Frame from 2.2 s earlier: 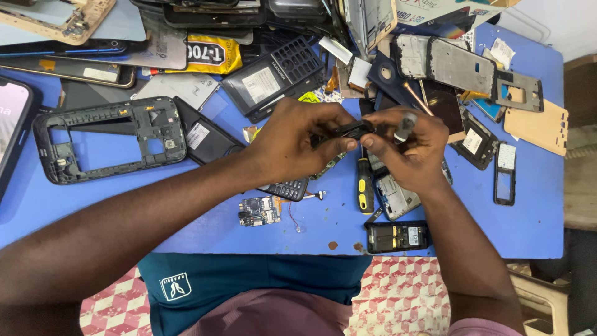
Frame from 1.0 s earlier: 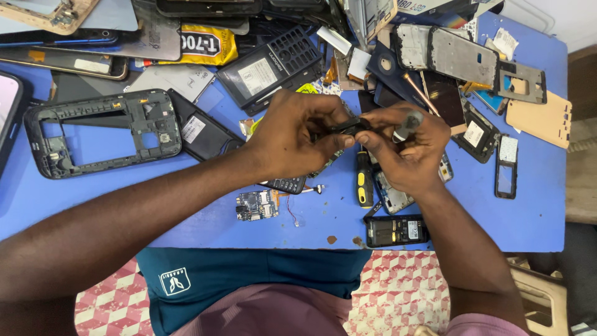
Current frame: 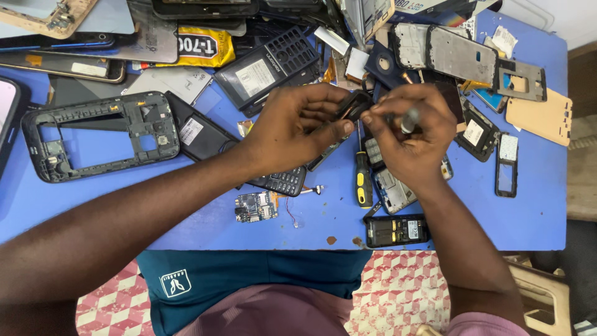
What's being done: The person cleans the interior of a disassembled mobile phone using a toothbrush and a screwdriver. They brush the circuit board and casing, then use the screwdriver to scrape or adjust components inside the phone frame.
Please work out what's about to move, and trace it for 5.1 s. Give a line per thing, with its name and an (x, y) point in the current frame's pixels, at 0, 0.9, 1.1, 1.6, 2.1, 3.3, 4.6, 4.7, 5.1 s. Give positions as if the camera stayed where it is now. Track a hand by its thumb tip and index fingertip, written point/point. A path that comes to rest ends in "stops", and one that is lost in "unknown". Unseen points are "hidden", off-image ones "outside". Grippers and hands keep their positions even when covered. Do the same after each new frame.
grey and white toothbrush: (409, 123) (396, 124) (395, 127) (396, 130) (393, 132) (464, 146) (413, 121) (413, 122) (407, 113)
green circuit board with black speaker: (343, 121) (342, 130) (341, 131) (341, 132) (341, 133) (409, 132) (350, 133) stops
left hand: (348, 131)/(354, 107) (348, 114)/(356, 98) (348, 117)/(356, 98) (349, 117)/(358, 97) (347, 119)/(355, 97) (410, 120)/(428, 99) (364, 123)/(365, 108) (363, 124)/(362, 108) (363, 116)/(360, 98)
right hand: (370, 114)/(379, 110) (358, 130)/(375, 100) (357, 129)/(375, 102) (359, 129)/(375, 103) (359, 130)/(371, 106) (429, 130)/(444, 113) (367, 127)/(380, 101) (368, 124)/(378, 100) (371, 119)/(379, 93)

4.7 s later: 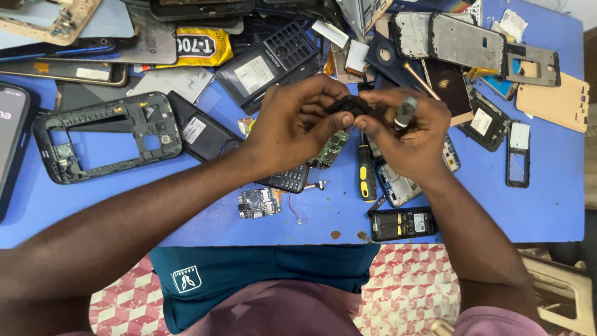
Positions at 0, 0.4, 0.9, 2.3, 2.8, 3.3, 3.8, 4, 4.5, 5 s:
grey and white toothbrush: (404, 116) (397, 107) (400, 111) (437, 112) (412, 104) (418, 106) stops
green circuit board with black speaker: (338, 129) (340, 126) (337, 127) (330, 128) (333, 115) (336, 121) stops
left hand: (350, 120)/(349, 104) (350, 112)/(346, 93) (349, 115)/(347, 94) (339, 110)/(326, 103) (339, 102)/(327, 95) (343, 112)/(327, 101) (350, 120)/(340, 101) (348, 120)/(340, 100) (345, 121)/(350, 97) (346, 123)/(353, 76)
right hand: (358, 119)/(367, 95) (361, 114)/(367, 87) (357, 118)/(366, 90) (378, 104)/(396, 80) (369, 105)/(380, 88) (373, 111)/(380, 100) (373, 109)/(380, 100) (373, 110)/(380, 100) (370, 120)/(374, 101) (373, 114)/(377, 103)

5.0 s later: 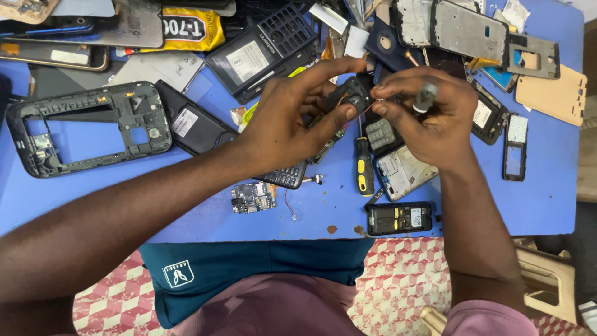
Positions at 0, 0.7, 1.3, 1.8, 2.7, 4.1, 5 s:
grey and white toothbrush: (424, 101) (402, 114) (405, 116) (407, 112) (399, 115) (396, 103) (399, 91)
green circuit board with black speaker: (343, 110) (339, 110) (332, 111) (337, 109) (330, 114) stops
left hand: (350, 114)/(360, 62) (348, 117)/(363, 64) (346, 116)/(359, 58) (345, 113)/(358, 62) (347, 127)/(360, 65) (349, 124)/(361, 58) (345, 130)/(358, 68)
right hand: (377, 104)/(383, 93) (370, 111)/(375, 98) (368, 114)/(373, 101) (374, 111)/(377, 97) (369, 109)/(369, 92) (365, 109)/(367, 92) (369, 112)/(375, 92)

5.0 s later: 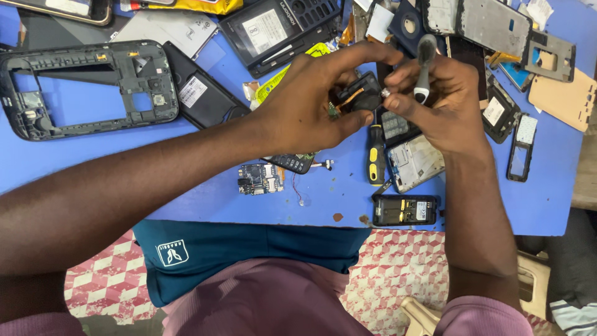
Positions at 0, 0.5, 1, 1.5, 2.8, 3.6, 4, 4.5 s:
grey and white toothbrush: (423, 84) (427, 84) (428, 86) (447, 80) (457, 70) (476, 69) (453, 74) (436, 85)
green circuit board with black speaker: (350, 101) (350, 100) (350, 99) (339, 72) (331, 64) (331, 69) (331, 71) (335, 66)
black phone front casing with keypad: (396, 124) (396, 124) (396, 124) (396, 124) (408, 112) (409, 108) (395, 109) (387, 110)
left hand: (367, 119)/(394, 53) (362, 116)/(393, 49) (362, 116)/(389, 51) (364, 54)/(350, 2) (348, 41)/(341, 16) (352, 46)/outside (356, 47)/outside (354, 39)/outside
right hand: (388, 103)/(397, 82) (390, 101)/(400, 87) (391, 106)/(399, 80) (405, 85)/(420, 72) (418, 120)/(447, 77) (433, 79)/(438, 71) (420, 75)/(412, 81) (388, 130)/(398, 82)

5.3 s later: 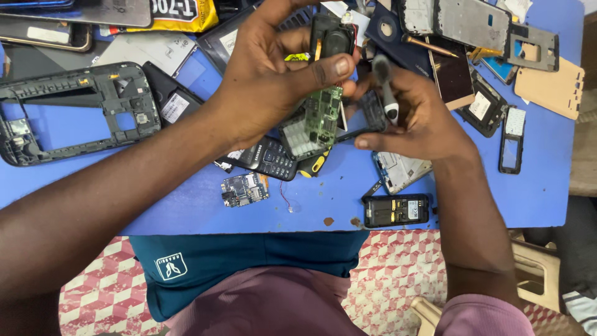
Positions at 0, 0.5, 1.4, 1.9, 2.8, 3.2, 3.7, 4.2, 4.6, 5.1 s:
grey and white toothbrush: (388, 101) (372, 127) (384, 145) (385, 123) (402, 148) (419, 155) (422, 144) (428, 117) (439, 85) (410, 96)
green circuit board with black speaker: (326, 86) (337, 78) (323, 125) (319, 94) (345, 92) (359, 100) (363, 95) (339, 68) (340, 61) (345, 106)
black phone front casing with keypad: (340, 124) (319, 147) (333, 160) (332, 154) (361, 119) (361, 113) (361, 106) (362, 99) (372, 86) (348, 128)
left hand: (346, 66)/outside (350, 75)/(352, 7) (325, 107)/(329, 76) (335, 67)/(334, 26) (353, 76)/(368, 72) (353, 76)/(375, 73) (356, 85)/(376, 55) (330, 48)/(346, 3) (335, 40)/outside (354, 97)/(367, 43)
right hand: (361, 144)/(358, 96) (345, 147)/(343, 137) (331, 168)/(335, 140) (341, 140)/(345, 123) (370, 104)/(379, 97) (386, 100)/(393, 95) (383, 96)/(401, 82) (386, 86)/(390, 81) (393, 76)/(399, 61) (371, 98)/(371, 77)

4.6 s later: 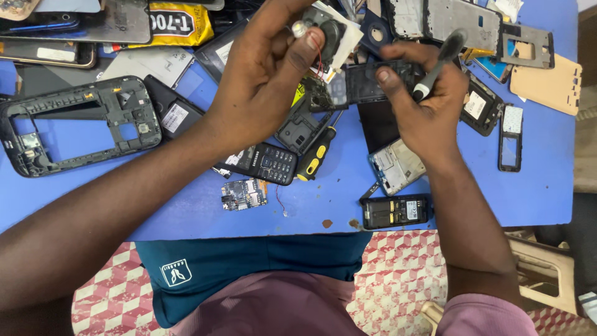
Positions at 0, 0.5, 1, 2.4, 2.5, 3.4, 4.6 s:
grey and white toothbrush: (429, 80) (401, 92) (395, 91) (388, 88) (391, 86) (391, 85) (404, 80)
green circuit board with black speaker: (325, 61) (331, 105) (337, 117) (336, 123) (336, 122) (339, 118) (346, 98)
black phone front casing with keypad: (362, 84) (341, 127) (342, 128) (351, 108) (351, 108) (351, 103) (351, 81)
left hand: (318, 41)/(325, 0) (340, 96)/(348, 42) (351, 123)/(353, 64) (341, 118)/(341, 90) (344, 116)/(339, 97) (344, 114)/(333, 81) (337, 90)/(348, 71)
right hand: (382, 73)/(388, 58) (362, 96)/(362, 75) (366, 101)/(355, 75) (368, 74)/(350, 83) (370, 73)/(354, 84) (377, 71)/(356, 77) (387, 79)/(378, 45)

